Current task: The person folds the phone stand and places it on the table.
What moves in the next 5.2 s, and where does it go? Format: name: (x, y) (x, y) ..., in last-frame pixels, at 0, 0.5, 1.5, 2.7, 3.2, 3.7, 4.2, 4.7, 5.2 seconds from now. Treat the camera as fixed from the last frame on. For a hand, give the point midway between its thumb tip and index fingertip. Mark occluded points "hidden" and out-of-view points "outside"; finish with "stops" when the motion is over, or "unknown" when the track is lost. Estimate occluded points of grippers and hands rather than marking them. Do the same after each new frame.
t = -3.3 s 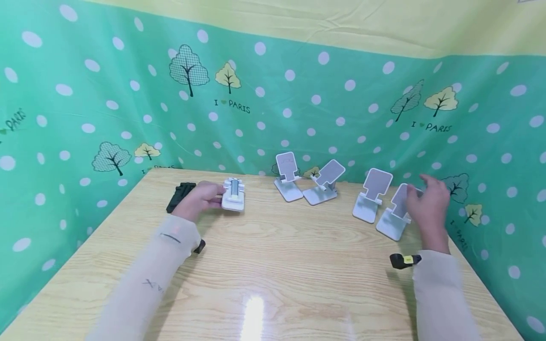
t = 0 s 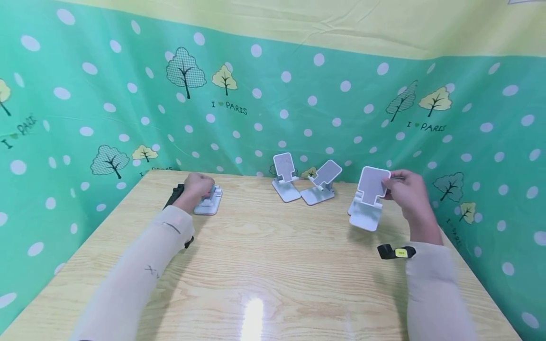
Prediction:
white folding phone stand: (369, 199) (346, 197) (314, 191) (295, 188) (295, 188) (293, 186) stops
left hand: (206, 183) (227, 183) (264, 193) (283, 196) (280, 196) (279, 194) stops
right hand: (384, 177) (359, 176) (326, 171) (306, 166) (305, 167) (300, 164) stops

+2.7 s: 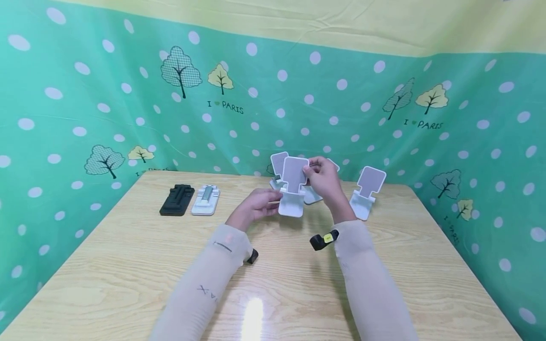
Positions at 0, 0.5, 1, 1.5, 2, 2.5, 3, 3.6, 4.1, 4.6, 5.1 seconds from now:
white folding phone stand: (293, 188) (292, 188) (291, 185) (290, 183) (290, 183) (288, 184) (286, 184) (282, 185) (281, 186) (278, 186) (276, 187)
left hand: (280, 195) (277, 195) (276, 194) (277, 192) (276, 191) (275, 190) (273, 188) (271, 189) (269, 188) (265, 186) (264, 186)
right hand: (303, 165) (302, 167) (298, 164) (297, 161) (297, 161) (295, 162) (292, 166) (289, 174) (286, 178) (283, 181) (282, 188)

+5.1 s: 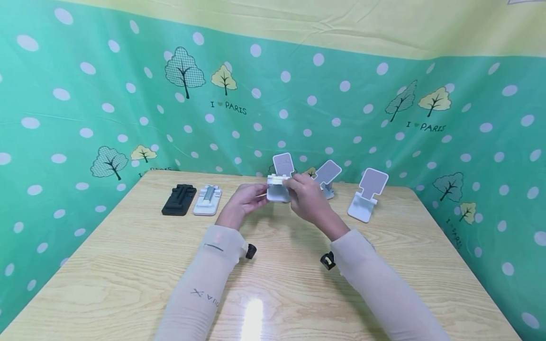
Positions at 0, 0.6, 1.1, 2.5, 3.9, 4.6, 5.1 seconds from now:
white folding phone stand: (278, 188) (277, 188) (277, 189) (274, 191) (245, 203) (238, 201) (235, 202)
left hand: (266, 186) (265, 186) (266, 185) (262, 189) (234, 198) (221, 198) (219, 197)
right hand: (284, 189) (279, 195) (280, 197) (296, 195) (368, 180) (386, 182) (380, 185)

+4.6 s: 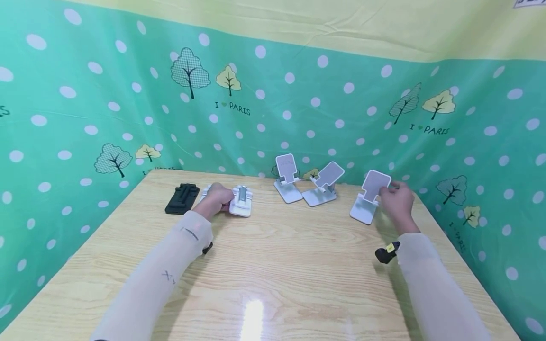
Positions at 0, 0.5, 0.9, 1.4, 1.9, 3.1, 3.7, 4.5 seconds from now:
white folding phone stand: (369, 197) (370, 196) (370, 197) (368, 196) (361, 193) (321, 188) (307, 186) (300, 187)
left hand: (224, 198) (222, 197) (223, 198) (224, 194) (232, 187) (261, 188) (278, 193) (288, 195)
right hand: (389, 184) (383, 187) (386, 186) (384, 184) (377, 178) (332, 169) (316, 167) (309, 168)

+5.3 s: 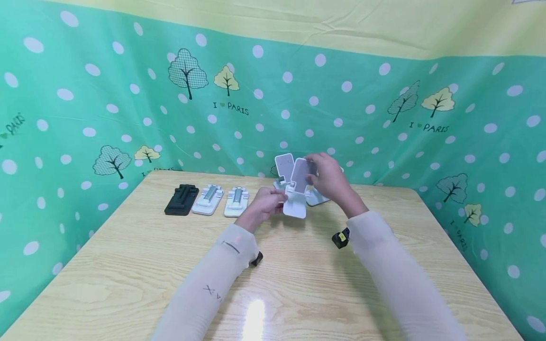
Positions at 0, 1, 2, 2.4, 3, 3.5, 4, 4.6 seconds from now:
white folding phone stand: (297, 189) (298, 185) (297, 185) (295, 187) (292, 188) (289, 188) (286, 188) (285, 188)
left hand: (285, 197) (287, 195) (287, 192) (286, 193) (283, 191) (280, 189) (278, 187) (274, 184)
right hand: (304, 168) (305, 164) (304, 168) (303, 173) (300, 178) (296, 182) (291, 187) (289, 194)

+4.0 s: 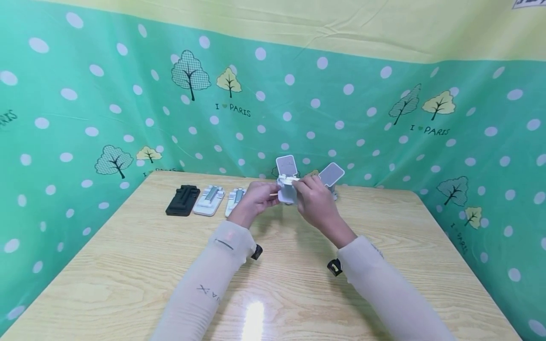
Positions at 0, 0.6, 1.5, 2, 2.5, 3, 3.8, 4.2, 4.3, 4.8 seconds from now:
white folding phone stand: (288, 189) (286, 190) (285, 188) (284, 188) (282, 189) (275, 198) (267, 205) (265, 204) (264, 204) (259, 205)
white folding phone stand: (331, 177) (331, 177) (331, 177) (331, 177) (331, 177) (331, 177) (324, 185) stops
left hand: (279, 188) (276, 185) (275, 183) (274, 184) (270, 187) (264, 194) (257, 199) (252, 199) (250, 199) (243, 200)
right hand: (293, 188) (291, 195) (288, 199) (286, 202) (290, 196) (312, 181) (344, 169) (340, 175) stops

